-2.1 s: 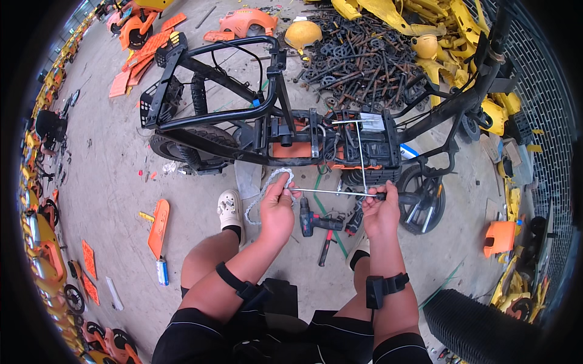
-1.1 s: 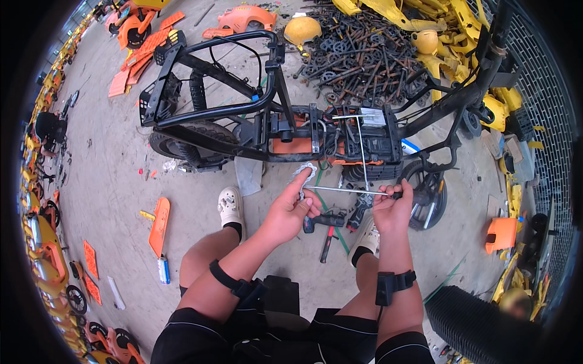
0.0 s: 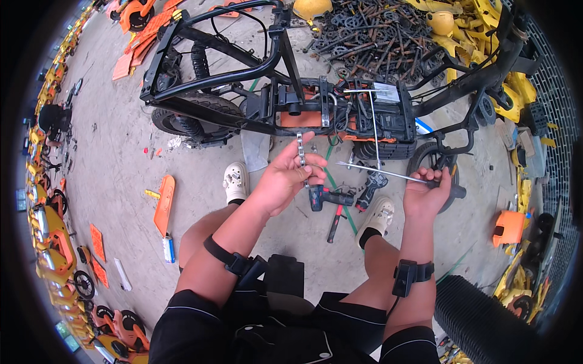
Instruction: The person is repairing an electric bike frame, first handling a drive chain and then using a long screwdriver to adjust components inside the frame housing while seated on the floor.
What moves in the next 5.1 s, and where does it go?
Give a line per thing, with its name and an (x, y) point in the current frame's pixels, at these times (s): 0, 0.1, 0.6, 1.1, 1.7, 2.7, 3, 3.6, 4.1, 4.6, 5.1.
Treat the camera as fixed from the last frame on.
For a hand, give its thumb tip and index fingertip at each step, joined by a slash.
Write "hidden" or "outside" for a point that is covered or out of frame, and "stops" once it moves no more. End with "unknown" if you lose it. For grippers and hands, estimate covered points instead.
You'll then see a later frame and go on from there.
silver metal drive chain: (301, 155) (303, 154) (312, 161) (305, 166) (299, 162) (307, 154) (312, 158) (332, 164) (346, 169) (341, 168) (344, 172)
long black-handled screwdriver: (405, 177) (408, 179) (345, 177) (338, 180) (338, 184) (356, 178) (362, 179) (370, 179) (373, 183) (368, 183) (367, 182)
left hand: (310, 167)/(312, 136) (312, 168)/(316, 135) (314, 162)/(326, 143) (298, 151)/(323, 146) (271, 130)/(290, 117) (301, 156)/(294, 121) (308, 159)/(299, 128) (312, 151)/(324, 146) (324, 161)/(345, 179) (323, 163)/(344, 171) (327, 168)/(343, 173)
right hand: (446, 168)/(436, 176) (440, 167)/(431, 174) (329, 184)/(327, 179) (326, 192)/(315, 178) (330, 199)/(318, 188) (334, 187)/(328, 177) (338, 186)/(330, 176) (348, 185)/(334, 167) (372, 175)/(355, 148) (367, 170)/(356, 144) (367, 165)/(357, 146)

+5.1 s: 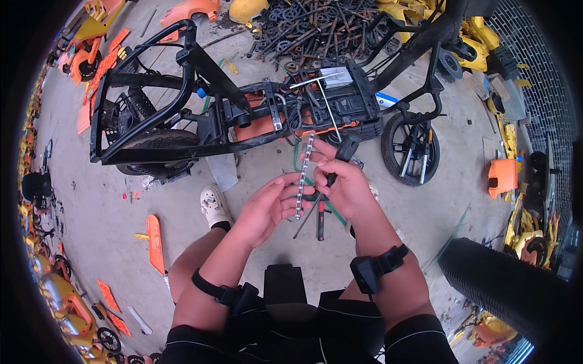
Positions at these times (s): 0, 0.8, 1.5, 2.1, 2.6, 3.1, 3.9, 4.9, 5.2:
silver metal drive chain: (302, 177) (278, 175) (270, 177) (298, 162) (296, 163) (266, 160) (276, 171) (268, 149) (273, 150)
long black-handled screwdriver: (331, 180) (310, 185) (303, 196) (324, 184) (331, 173) (312, 184) (313, 183) (303, 169) (307, 170)
left hand: (282, 178)/(303, 178) (240, 156)/(273, 151) (240, 162)/(259, 154) (268, 171)/(294, 178) (264, 163)/(301, 166) (236, 149)/(251, 137) (249, 155)/(254, 143) (250, 132)/(254, 120) (256, 130)/(259, 121)
right hand: (324, 163)/(312, 144) (296, 189)/(282, 178) (290, 201)/(268, 169) (323, 181)/(300, 137) (323, 177)/(309, 145) (303, 198)/(284, 169) (300, 191)/(291, 167) (291, 185)/(283, 175) (295, 186)/(286, 175)

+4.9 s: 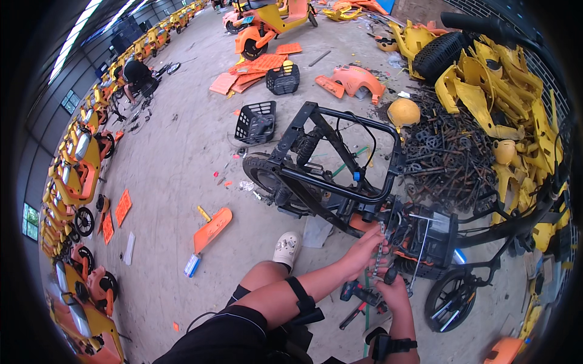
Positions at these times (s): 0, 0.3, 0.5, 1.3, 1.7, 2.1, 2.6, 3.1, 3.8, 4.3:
silver metal drive chain: (380, 252) (382, 255) (373, 258) (370, 277) (385, 268) (383, 276) (370, 265) (383, 277) (376, 276) (380, 284)
long black-handled screwdriver: (389, 278) (391, 279) (382, 285) (376, 298) (392, 288) (391, 289) (386, 285) (389, 297) (387, 296) (394, 299)
left hand: (382, 237)/(383, 227) (385, 238)/(385, 230) (382, 242)/(381, 231) (362, 254)/(369, 261) (376, 268)/(376, 277) (384, 264)/(383, 282) (369, 240)/(379, 248) (379, 266)/(383, 279) (369, 252)/(377, 261) (383, 274)/(381, 286)
right hand: (375, 283)/(374, 273) (377, 285)/(376, 274) (370, 293)/(368, 278) (373, 292)/(375, 267) (398, 277)/(398, 259) (397, 275)/(396, 259) (375, 282)/(370, 274) (403, 284)/(397, 266) (379, 295)/(375, 278) (396, 291)/(395, 270)

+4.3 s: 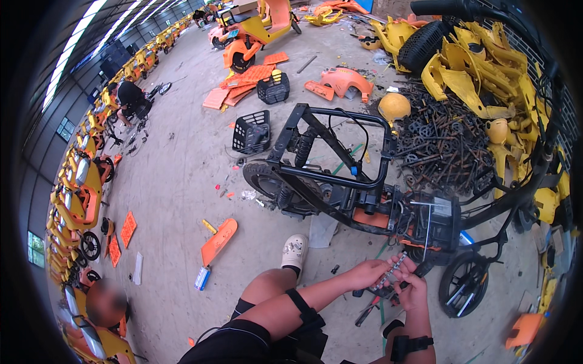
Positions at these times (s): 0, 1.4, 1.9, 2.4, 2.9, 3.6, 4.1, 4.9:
silver metal drive chain: (389, 271) (382, 263) (391, 267) (397, 271) (388, 271) (380, 253) (372, 245) (368, 245)
long black-handled screwdriver: (404, 284) (400, 278) (409, 276) (418, 275) (416, 275) (430, 269) (426, 269) (425, 269)
left hand: (390, 260)/(391, 274) (381, 255)/(392, 248) (383, 271)/(395, 268) (383, 275)/(396, 276) (385, 270)/(396, 268) (381, 260)/(386, 253) (373, 252)/(378, 244) (369, 252)/(372, 244)
right hand: (406, 275)/(402, 256) (396, 268)/(389, 259) (415, 261)/(408, 248) (411, 263)/(410, 256) (422, 256)/(418, 253) (458, 270)/(449, 272) (456, 269)/(448, 272) (459, 265)/(446, 270)

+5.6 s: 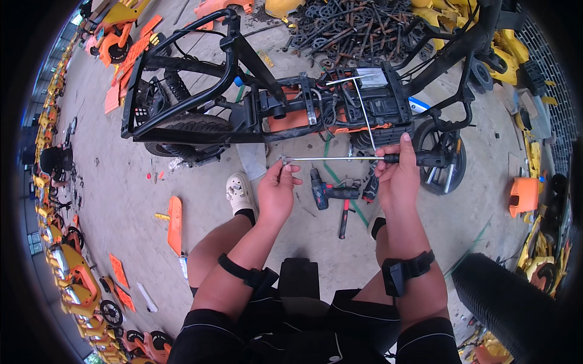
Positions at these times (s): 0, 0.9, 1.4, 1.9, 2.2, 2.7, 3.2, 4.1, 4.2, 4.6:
silver metal drive chain: (284, 161) (281, 168) (281, 164) (292, 173) hidden hidden hidden hidden hidden (266, 166)
long black-handled screwdriver: (372, 158) (366, 162) (364, 159) (360, 166) (372, 148) (367, 163) (363, 165) (349, 168) (354, 166) (358, 156)
left hand: (289, 167)/(292, 161) (287, 174)/(287, 167) (284, 171)/(287, 167) (297, 176)/(292, 176) (292, 165)/(297, 170) (295, 168)/(298, 179) (294, 164)/(295, 176) (294, 172)/(285, 179) (293, 171)/(286, 179) (277, 158)/(271, 168)
right hand: (408, 136)/(389, 149) (395, 136)/(375, 155) (399, 139)/(381, 150) (369, 144)/(359, 155) (401, 137)/(387, 140) (379, 159)/(378, 156) (372, 161)/(367, 159) (356, 160)/(355, 153) (361, 158)/(361, 146) (412, 144)/(409, 140)

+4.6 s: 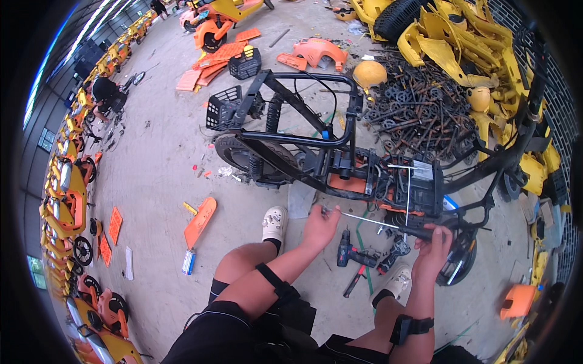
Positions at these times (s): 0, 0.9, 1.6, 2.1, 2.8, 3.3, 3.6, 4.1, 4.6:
silver metal drive chain: (324, 211) (346, 201) (318, 183) (301, 184) (309, 185) (311, 183) (310, 182) (302, 182) (299, 181)
long black-handled screwdriver: (399, 228) (416, 201) (372, 221) (366, 221) (363, 235) (360, 239) (357, 240) (342, 239) (329, 244)
left hand: (337, 209)/(326, 215) (342, 199)/(361, 183) (330, 189)/(333, 171) (314, 192)/(318, 173) (310, 197)/(321, 187) (310, 196)/(321, 190) (306, 198)/(319, 192) (298, 195)/(312, 189) (295, 192)/(304, 192)
right hand: (440, 230)/(438, 226) (426, 239)/(413, 214) (386, 242)/(386, 235) (391, 242)/(390, 231) (381, 257)/(383, 255) (375, 269)/(374, 266) (371, 274)/(369, 273) (349, 267)/(349, 264) (333, 281)/(328, 283)

